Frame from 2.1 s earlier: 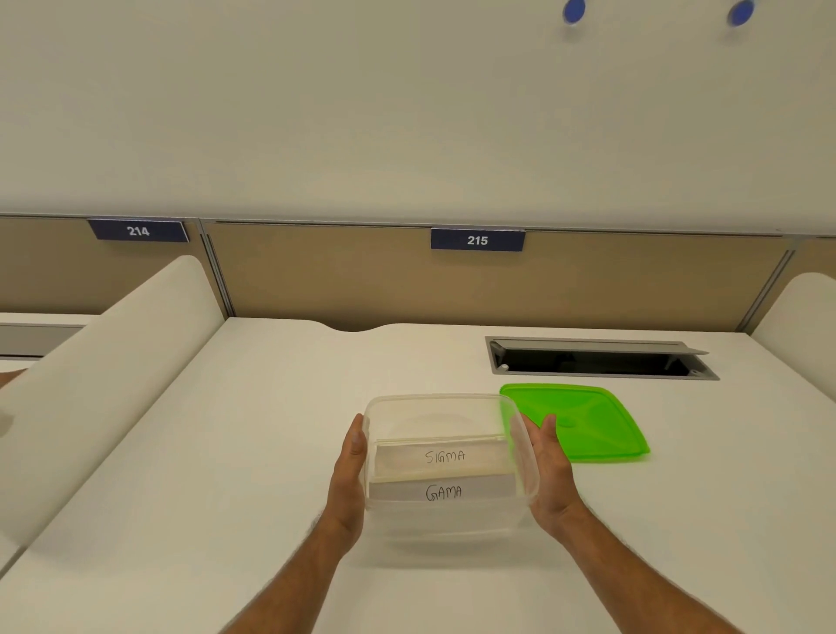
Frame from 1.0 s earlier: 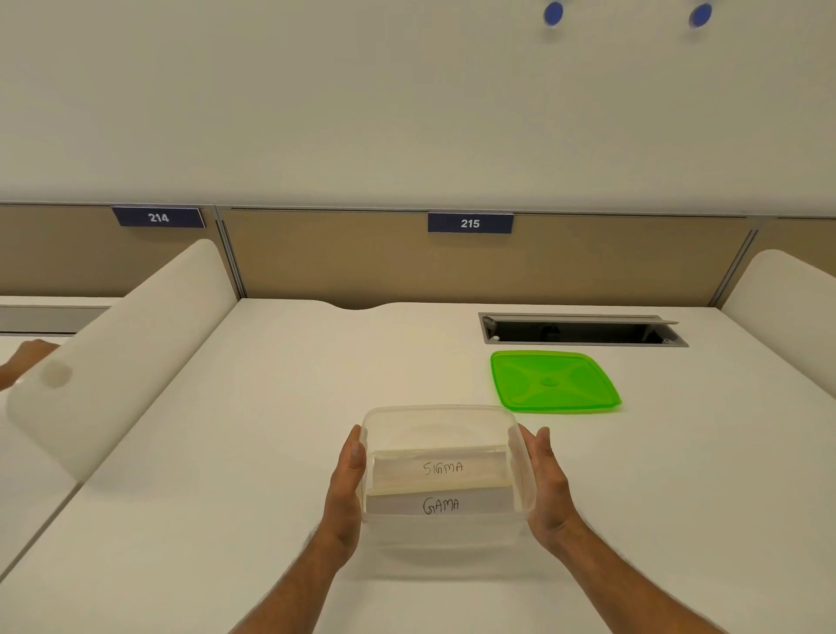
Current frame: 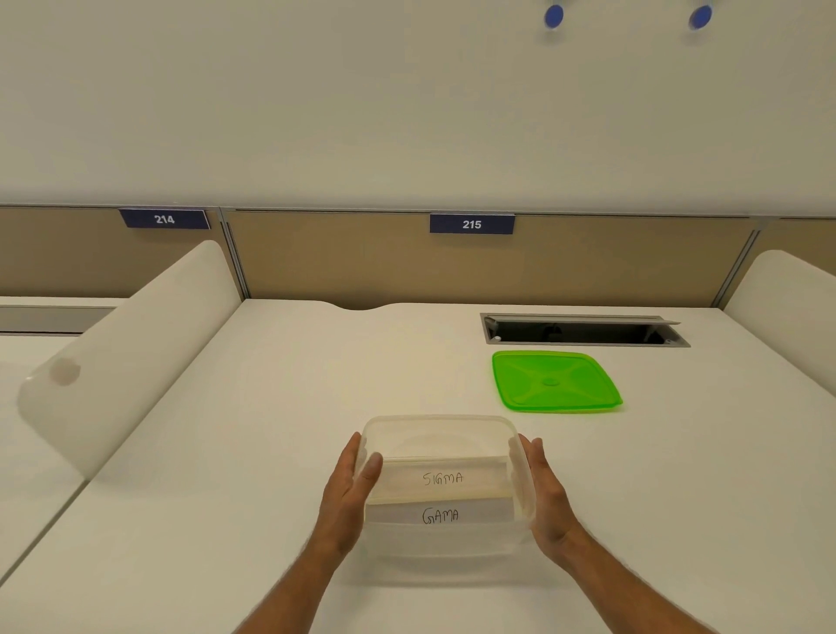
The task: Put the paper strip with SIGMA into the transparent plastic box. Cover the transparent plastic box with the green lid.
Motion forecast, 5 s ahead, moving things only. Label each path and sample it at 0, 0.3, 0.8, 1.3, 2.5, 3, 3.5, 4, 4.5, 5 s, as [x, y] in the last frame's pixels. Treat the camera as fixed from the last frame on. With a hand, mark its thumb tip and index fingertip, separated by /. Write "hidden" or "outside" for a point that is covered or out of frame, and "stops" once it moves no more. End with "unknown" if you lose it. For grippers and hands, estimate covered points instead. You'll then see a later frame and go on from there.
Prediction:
green plastic lid: [554, 382] [554, 382] [554, 382] [554, 382] [558, 370] [563, 350] [524, 383] [459, 352] [442, 355] [445, 398]
left hand: [384, 455]/[364, 431] [423, 451]/[388, 394] [523, 411]/[488, 363] [549, 397]/[505, 361] [514, 355]/[501, 348] [512, 327]/[507, 324] [467, 342]/[466, 344] [455, 391]/[437, 377] [465, 395]/[439, 382] [364, 364]/[377, 386]
right hand: [530, 438]/[502, 434] [521, 435]/[523, 415] [573, 409]/[587, 377] [605, 395]/[624, 375] [613, 380]/[617, 370] [630, 324]/[633, 307] [580, 335]/[585, 324] [511, 370]/[526, 378] [494, 388]/[498, 371] [517, 404]/[508, 386]

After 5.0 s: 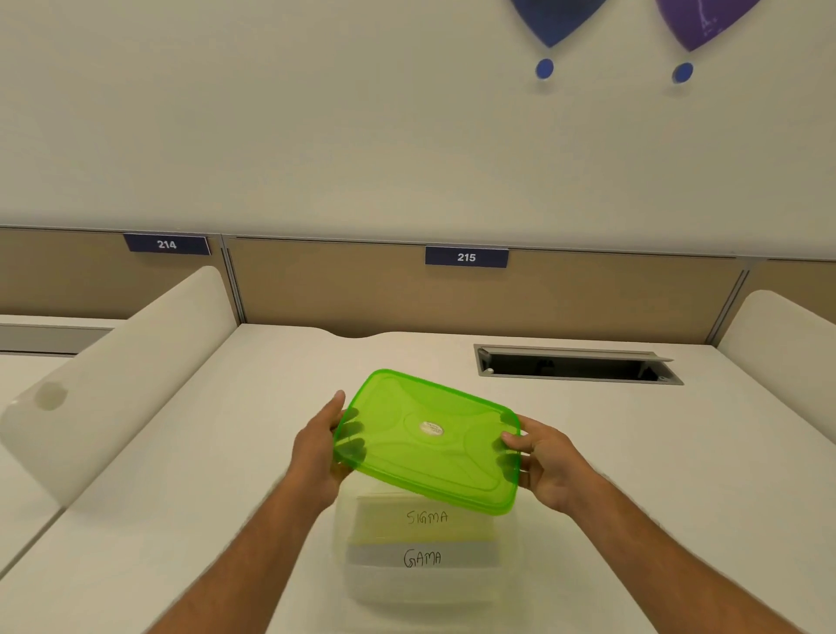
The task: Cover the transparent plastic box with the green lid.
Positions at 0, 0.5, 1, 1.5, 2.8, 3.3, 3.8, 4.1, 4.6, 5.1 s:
green plastic lid: [431, 434] [429, 479] [426, 503] stops
left hand: [349, 397]/[362, 419] [352, 432]/[350, 450] [348, 455]/[342, 464] [350, 465]/[348, 480] [369, 432]/[357, 462] [370, 427]/[351, 459] [360, 475]/[338, 488] [369, 482]/[338, 500] stops
right hand: [502, 442]/[494, 423] [485, 435]/[490, 438] [478, 457]/[487, 451] [484, 454]/[494, 462] [486, 457]/[493, 467] [486, 458]/[493, 466] [486, 455]/[495, 464] [485, 456]/[495, 463] [488, 459]/[498, 468] [497, 481]/[506, 506]

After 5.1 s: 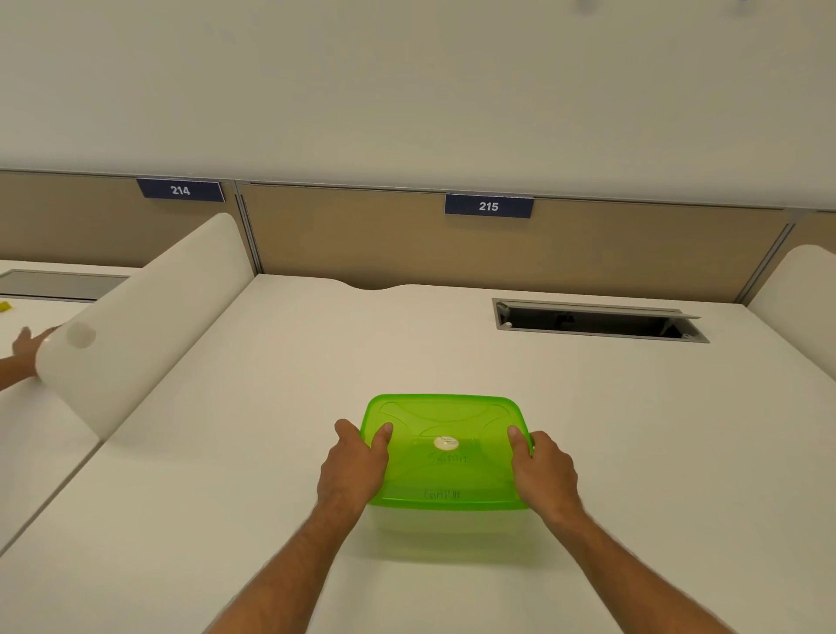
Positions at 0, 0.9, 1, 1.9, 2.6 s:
left hand: [385, 423]/[354, 440] [440, 432]/[415, 391] [442, 437]/[422, 391] [439, 441]/[427, 391] [447, 435]/[429, 401]
right hand: [515, 427]/[523, 452] [453, 433]/[468, 389] [451, 439]/[462, 392] [448, 438]/[462, 392] [457, 435]/[468, 388]

